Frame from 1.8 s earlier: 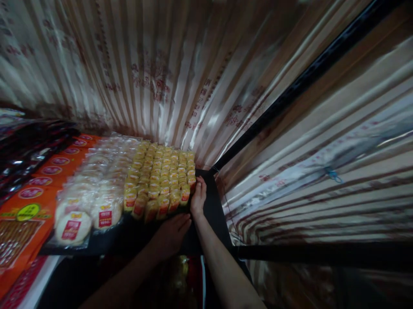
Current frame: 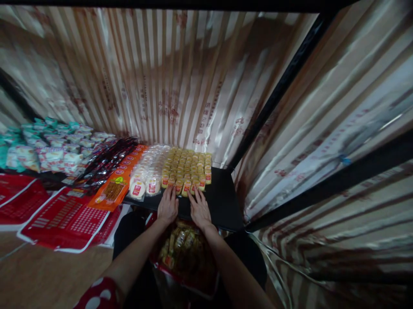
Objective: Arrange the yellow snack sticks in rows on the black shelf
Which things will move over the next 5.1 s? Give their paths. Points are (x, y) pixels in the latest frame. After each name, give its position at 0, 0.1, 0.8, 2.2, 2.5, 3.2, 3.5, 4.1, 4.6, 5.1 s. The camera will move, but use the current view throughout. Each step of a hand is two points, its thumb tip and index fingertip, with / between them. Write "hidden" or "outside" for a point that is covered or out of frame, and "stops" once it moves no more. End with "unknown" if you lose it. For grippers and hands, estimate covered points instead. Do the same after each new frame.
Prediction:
left hand: (177, 199)/(176, 188) (177, 199)/(175, 188) (176, 198)/(173, 187) (175, 196)/(172, 186) (175, 198)/(175, 190) (177, 199)/(180, 191) (177, 199)/(180, 191) (177, 200)/(180, 192) (184, 200)/(190, 189) (184, 201)/(190, 189)
right hand: (195, 205)/(187, 191) (195, 205)/(188, 192) (195, 205)/(188, 193) (183, 199)/(176, 187) (183, 199)/(176, 189) (188, 206)/(184, 192) (190, 205)/(186, 190) (190, 203)/(186, 189) (189, 202)/(186, 189) (195, 201)/(194, 187)

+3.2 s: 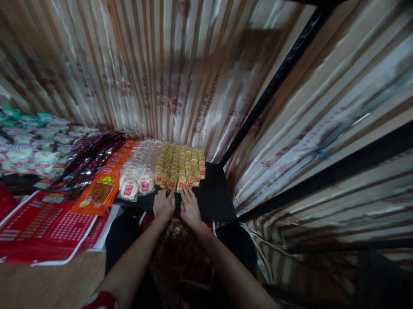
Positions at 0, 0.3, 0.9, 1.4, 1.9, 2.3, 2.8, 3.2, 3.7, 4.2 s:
left hand: (172, 197)/(175, 188) (172, 196)/(175, 188) (172, 198)/(175, 190) (180, 197)/(185, 186) (179, 198)/(185, 186) (181, 198)/(189, 186) (184, 197)/(188, 185) (182, 199)/(189, 185) stops
right hand: (184, 203)/(180, 190) (185, 202)/(181, 187) (185, 200)/(181, 185) (184, 199)/(181, 186) (190, 198)/(189, 183) (190, 197)/(189, 183) (192, 195)/(194, 181) (195, 194)/(198, 180) (196, 194)/(198, 180) (201, 202)/(200, 191)

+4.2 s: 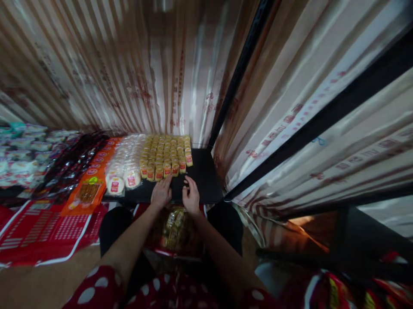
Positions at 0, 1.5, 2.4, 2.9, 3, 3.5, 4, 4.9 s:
yellow snack stick with red label: hidden (176, 213) (190, 208) (192, 201) (193, 199) (199, 169) (193, 160) (191, 160)
left hand: (168, 188)/(173, 176) (178, 218)/(173, 209) (186, 217)/(185, 213) (186, 204)/(188, 198) (189, 201)/(192, 195) (198, 181)/(198, 169) (195, 176)/(195, 169) (194, 177)/(193, 169)
right hand: (186, 188)/(185, 178) (183, 223)/(178, 214) (192, 205)/(191, 201) (196, 203)/(196, 193) (197, 202)/(194, 190) (200, 172)/(200, 168) (194, 164)/(195, 160) (192, 166)/(192, 159)

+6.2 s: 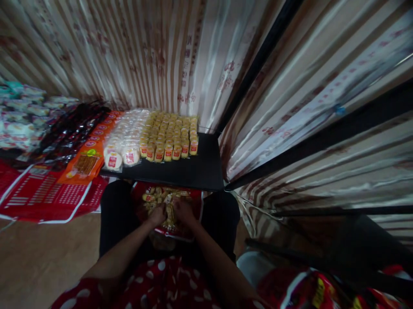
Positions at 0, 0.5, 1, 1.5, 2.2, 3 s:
yellow snack stick with red label: hidden hidden (176, 204) (180, 202) (182, 193) (195, 171)
left hand: (165, 213)/(166, 206) (165, 215)/(170, 209) (173, 204)/(174, 201) (178, 203)/(178, 198) (179, 202)/(180, 193) (195, 170)/(196, 166)
right hand: (175, 206)/(171, 202) (173, 218)/(170, 208) (179, 203)/(177, 197) (186, 199)/(184, 194) (190, 192)/(189, 190) (200, 177)/(201, 164)

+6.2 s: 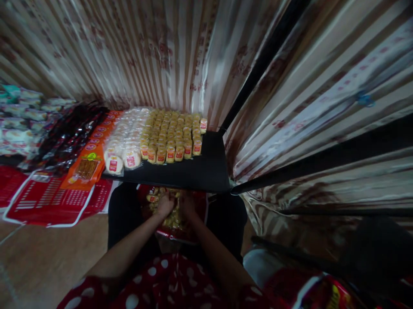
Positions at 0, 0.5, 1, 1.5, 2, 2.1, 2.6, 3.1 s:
yellow snack stick with red label: hidden hidden hidden (171, 199) (175, 204) (176, 203) (181, 194) (187, 188)
left hand: (173, 198)/(176, 195) (176, 188)/(176, 187) (171, 198)/(172, 194) (169, 197)/(170, 198) (178, 197)/(177, 201) (178, 198)/(177, 202) (169, 189)/(167, 189) (187, 186)/(184, 177)

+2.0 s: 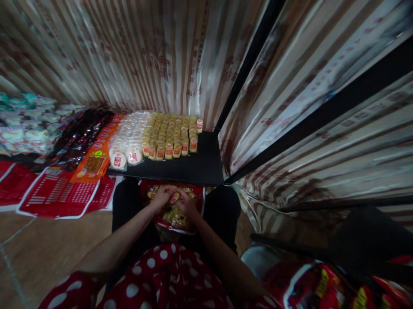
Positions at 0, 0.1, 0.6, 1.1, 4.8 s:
yellow snack stick with red label: (174, 197) (175, 197) (179, 187) (185, 181) (200, 129)
left hand: (176, 189)/(175, 192) (176, 190)/(175, 193) (168, 179)/(166, 180) (183, 176)/(181, 170) unknown
right hand: (177, 201)/(173, 189) (177, 202)/(174, 190) (185, 192)/(186, 184) (193, 185)/(190, 180) unknown

